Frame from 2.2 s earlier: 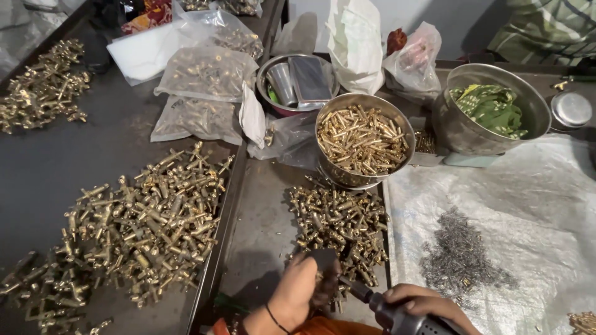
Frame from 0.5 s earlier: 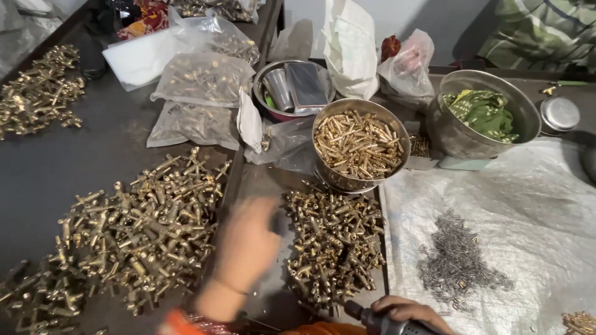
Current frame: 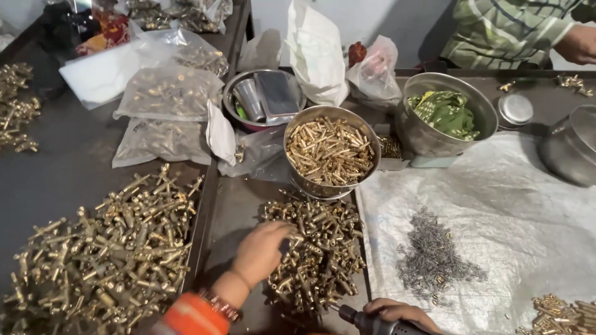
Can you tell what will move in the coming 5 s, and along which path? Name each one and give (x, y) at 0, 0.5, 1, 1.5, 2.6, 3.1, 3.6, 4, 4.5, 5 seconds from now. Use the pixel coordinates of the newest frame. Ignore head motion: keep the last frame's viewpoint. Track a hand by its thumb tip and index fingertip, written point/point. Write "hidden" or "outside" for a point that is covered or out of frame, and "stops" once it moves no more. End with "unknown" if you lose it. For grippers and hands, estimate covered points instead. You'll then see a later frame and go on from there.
gray pneumatic screwdriver: (396, 329) (398, 325) (404, 328) (410, 327) (424, 324) (412, 327) (402, 328) (411, 324) (419, 329) (424, 331)
brass valve fitting: (292, 237) (304, 287) (308, 289) (319, 293) (317, 304) hidden hidden hidden hidden hidden
brass valve fitting: hidden hidden hidden hidden hidden hidden (265, 246) (316, 293) (322, 294) (321, 302)
left hand: (277, 244)/(290, 231) (298, 265)/(303, 263) (308, 273)/(312, 271) (319, 268)/(329, 288) (320, 280)/(335, 281) (228, 234)/(228, 222) (260, 260)/(270, 247) (309, 272)/(318, 269) (324, 270)/(334, 291) (321, 270)/(335, 286)
right hand: (417, 325)/(388, 316) (414, 321)/(386, 307) (406, 329)/(393, 314) (418, 323)/(401, 305) (423, 322)/(404, 301) (417, 325)/(394, 307) (420, 321)/(390, 308) (414, 320)/(396, 304) (422, 325)/(405, 309) (430, 325)/(409, 310)

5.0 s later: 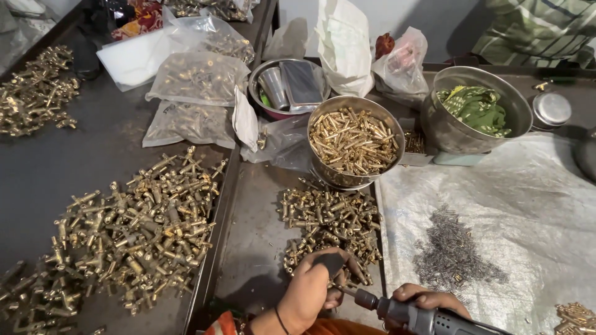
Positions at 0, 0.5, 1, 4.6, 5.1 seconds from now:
gray pneumatic screwdriver: (440, 323) (454, 312) (454, 312) hidden (428, 320)
brass valve fitting: (337, 286) (341, 289) (343, 291) (315, 290) hidden
left hand: (339, 254)/(352, 271) (330, 281)/(352, 277) (329, 285)/(352, 278) (323, 266)/(334, 276) (397, 327)/(412, 287)
right hand: (446, 318)/(425, 301) (428, 322)/(423, 288) (431, 318)/(418, 284) unknown

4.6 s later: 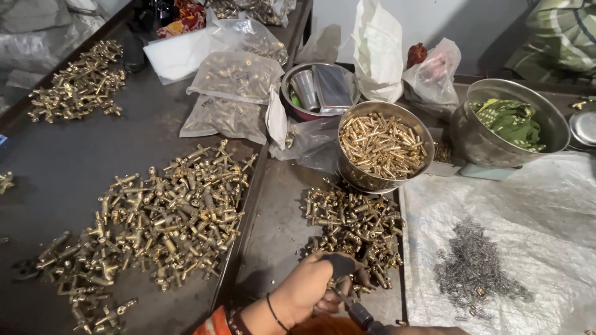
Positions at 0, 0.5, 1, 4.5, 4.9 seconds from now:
gray pneumatic screwdriver: hidden (453, 325) (478, 327) (444, 324) (421, 333)
brass valve fitting: (337, 288) hidden hidden hidden (356, 287)
left hand: (346, 266)/(357, 276) (422, 328)/(438, 292) (456, 323)/(431, 309) (391, 291)/(400, 282) (360, 258)/(374, 275)

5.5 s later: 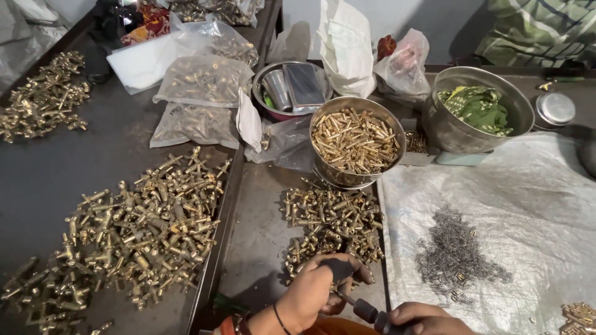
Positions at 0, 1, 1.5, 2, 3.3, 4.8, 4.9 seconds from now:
gray pneumatic screwdriver: (396, 328) (394, 330) (398, 327) (416, 321) (426, 307) (419, 302) (417, 303)
brass valve fitting: hidden hidden (289, 249) (333, 280) (325, 281) hidden hidden
left hand: (347, 261)/(359, 281) (266, 237)/(269, 224) (284, 256)/(293, 244) (339, 260)/(345, 276) (315, 254)/(328, 238) (131, 267)/(119, 242) (137, 284)/(118, 257)
right hand: (425, 331)/(414, 332) (407, 332)/(390, 320) (407, 326)/(393, 315) (431, 318)/(413, 301) (434, 304)/(411, 285) (438, 298)/(417, 288) (441, 299)/(420, 290)

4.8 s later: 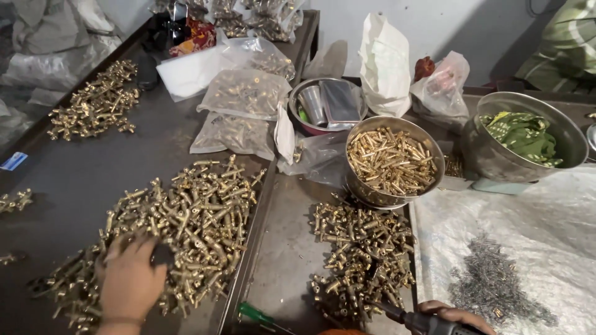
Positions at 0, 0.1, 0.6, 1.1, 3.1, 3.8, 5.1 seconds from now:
gray pneumatic screwdriver: (447, 329) (444, 329) outside outside outside outside outside
brass valve fitting: hidden hidden hidden hidden hidden (303, 203) (383, 299)
left hand: (162, 262)/(154, 237) (166, 279)/(151, 251) (285, 311)/(289, 292) (317, 331)/(332, 272) (329, 228)/(339, 207) (326, 224)/(320, 217) (395, 265)/(404, 298)
right hand: (468, 327)/(446, 313) (471, 327)/(449, 316) outside/(437, 329) outside outside outside outside

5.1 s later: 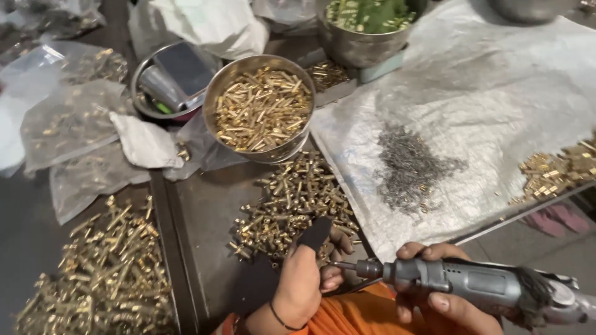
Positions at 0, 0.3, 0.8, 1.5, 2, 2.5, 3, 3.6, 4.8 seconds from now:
gray pneumatic screwdriver: (470, 282) (465, 319) outside outside (402, 272) (401, 296) (406, 308) (415, 301) (414, 309)
brass valve fitting: (326, 263) (319, 269) (312, 283) hidden hidden hidden hidden hidden hidden
brass valve fitting: hidden hidden hidden hidden (218, 217) (294, 228) (296, 251) (289, 249) (299, 254)
left hand: (322, 224)/(343, 250) (322, 234)/(343, 251) (320, 252)/(331, 270) (240, 237)/(238, 220) (240, 233)/(241, 219) (288, 211)/(292, 218) (295, 218)/(305, 239) (283, 221)/(300, 228) (280, 241)/(294, 233)
right hand: (440, 298)/(427, 253) (415, 332)/(419, 284) outside outside/(357, 309) (350, 275)/(364, 229) (350, 303)/(365, 238) (361, 318)/(365, 268) (369, 306)/(372, 258) (365, 316)/(367, 268)

